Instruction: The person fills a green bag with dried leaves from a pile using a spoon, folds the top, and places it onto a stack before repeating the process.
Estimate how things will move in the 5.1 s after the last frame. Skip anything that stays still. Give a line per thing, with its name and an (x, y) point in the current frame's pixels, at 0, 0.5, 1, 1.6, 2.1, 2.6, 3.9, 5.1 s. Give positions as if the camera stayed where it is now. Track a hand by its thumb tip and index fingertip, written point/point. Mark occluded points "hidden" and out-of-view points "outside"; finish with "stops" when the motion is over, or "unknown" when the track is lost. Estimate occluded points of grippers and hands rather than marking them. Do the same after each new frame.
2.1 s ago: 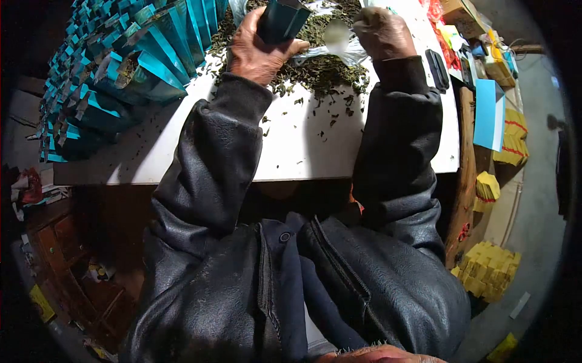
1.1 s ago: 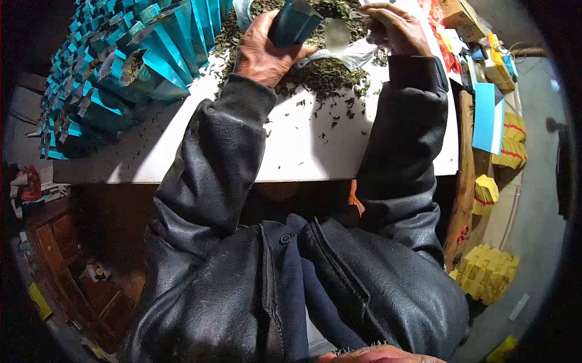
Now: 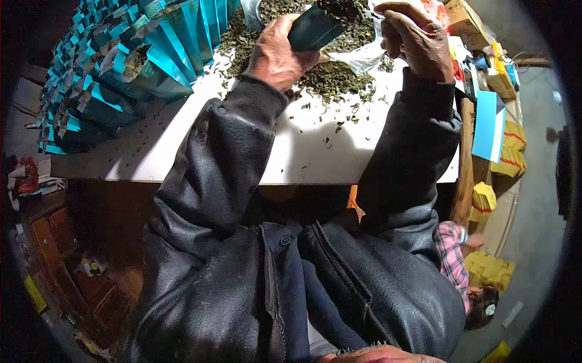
teal-green foil bag: (315, 30) (316, 29) (313, 26) (302, 21) (306, 21) (311, 24) (314, 28) (306, 24)
metal spoon: (349, 10) (350, 15) (353, 2) (321, 35) (343, 21) (359, 6) (336, 9) (349, 3)
left hand: (324, 57)/(305, 20) (330, 58)/(306, 20) (327, 55)/(304, 19) (328, 46)/(296, 15) (328, 48)/(305, 15) (329, 53)/(304, 20) stops
right hand: (393, 10)/(382, 13) (382, 13)/(372, 10) (403, 6)/(394, 1) (326, 29)/(327, 24) (357, 20)/(350, 19) (392, 11)/(383, 6) (376, 19)/(366, 11) (392, 4)/(384, 4)

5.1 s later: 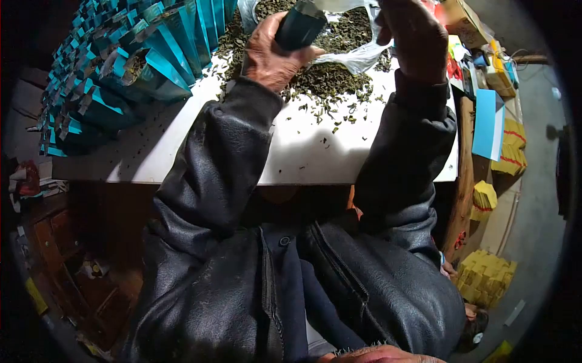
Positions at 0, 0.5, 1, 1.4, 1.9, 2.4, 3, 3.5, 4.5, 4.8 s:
teal-green foil bag: (301, 25) (282, 19) (290, 19) (296, 22) (303, 25) (303, 24) (305, 28) (287, 21) stops
metal spoon: (342, 4) (321, 20) (323, 28) (349, 10) (336, 4) (331, 6) (324, 9) (354, 44) (317, 31) (335, 27)
left hand: (326, 56)/(301, 21) (313, 40)/(262, 12) (315, 43)/(285, 19) (322, 47)/(294, 21) (327, 53)/(298, 21) (322, 50)/(299, 21) (328, 55)/(300, 20) (313, 42)/(269, 11) (313, 41)/(283, 18) (313, 38)/(291, 19)
right hand: (384, 4)/(377, 4) (338, 22)/(337, 19) (340, 24)/(332, 22) (378, 12)/(369, 10) (378, 5)/(368, 4) outside (359, 9)/(352, 2) (376, 28)/(376, 29) (329, 30)/(324, 30) (353, 21)/(344, 20)

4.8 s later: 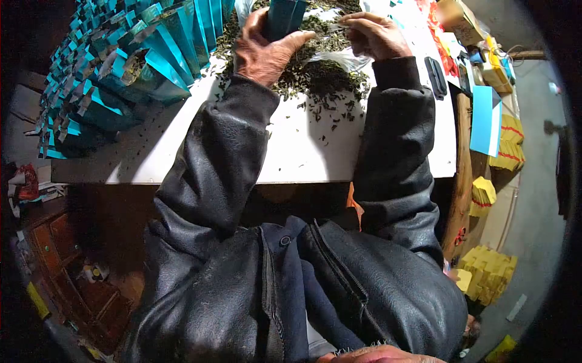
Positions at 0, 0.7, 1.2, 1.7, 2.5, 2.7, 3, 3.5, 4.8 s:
teal-green foil bag: (285, 17) (305, 26) (300, 22) (302, 26) (302, 27) (302, 29) (313, 29) (310, 29) (321, 39)
metal spoon: (332, 25) (343, 5) outside (323, 7) outside (321, 7) hidden hidden hidden
left hand: (311, 37)/(288, 18) (328, 51)/(300, 21) (325, 48)/(299, 19) (326, 50)/(300, 19) (329, 53)/(301, 15) (328, 52)/(298, 15) (332, 60)/(305, 9) (331, 58)/(301, 9) (330, 63)/(314, 17)
right hand: (350, 20)/(341, 19) (372, 8)/(363, 4) outside (360, 15)/(353, 4) (370, 14)/outside (364, 16)/outside (374, 22)/(369, 9) (306, 47)/outside (323, 47)/(330, 25)

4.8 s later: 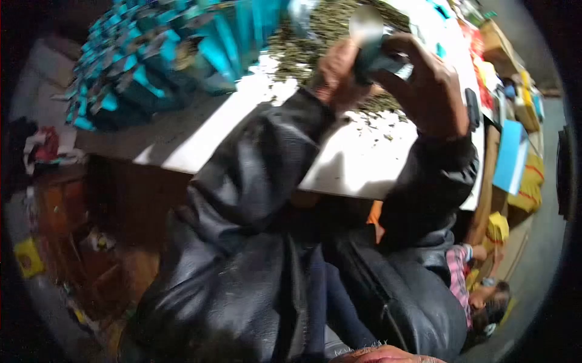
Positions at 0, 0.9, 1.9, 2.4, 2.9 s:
teal-green foil bag: (377, 60) (386, 59) (393, 58) (396, 66) (399, 85)
left hand: (380, 83)/(371, 35) (387, 88)/(376, 36) (387, 94)/(376, 49) (386, 93)/(373, 51) (375, 128)/(361, 73)
right hand: (382, 70)/(391, 50) (398, 64)/(396, 54) (417, 68)/(414, 58) (417, 79)/(417, 67) (429, 88)/(434, 79)

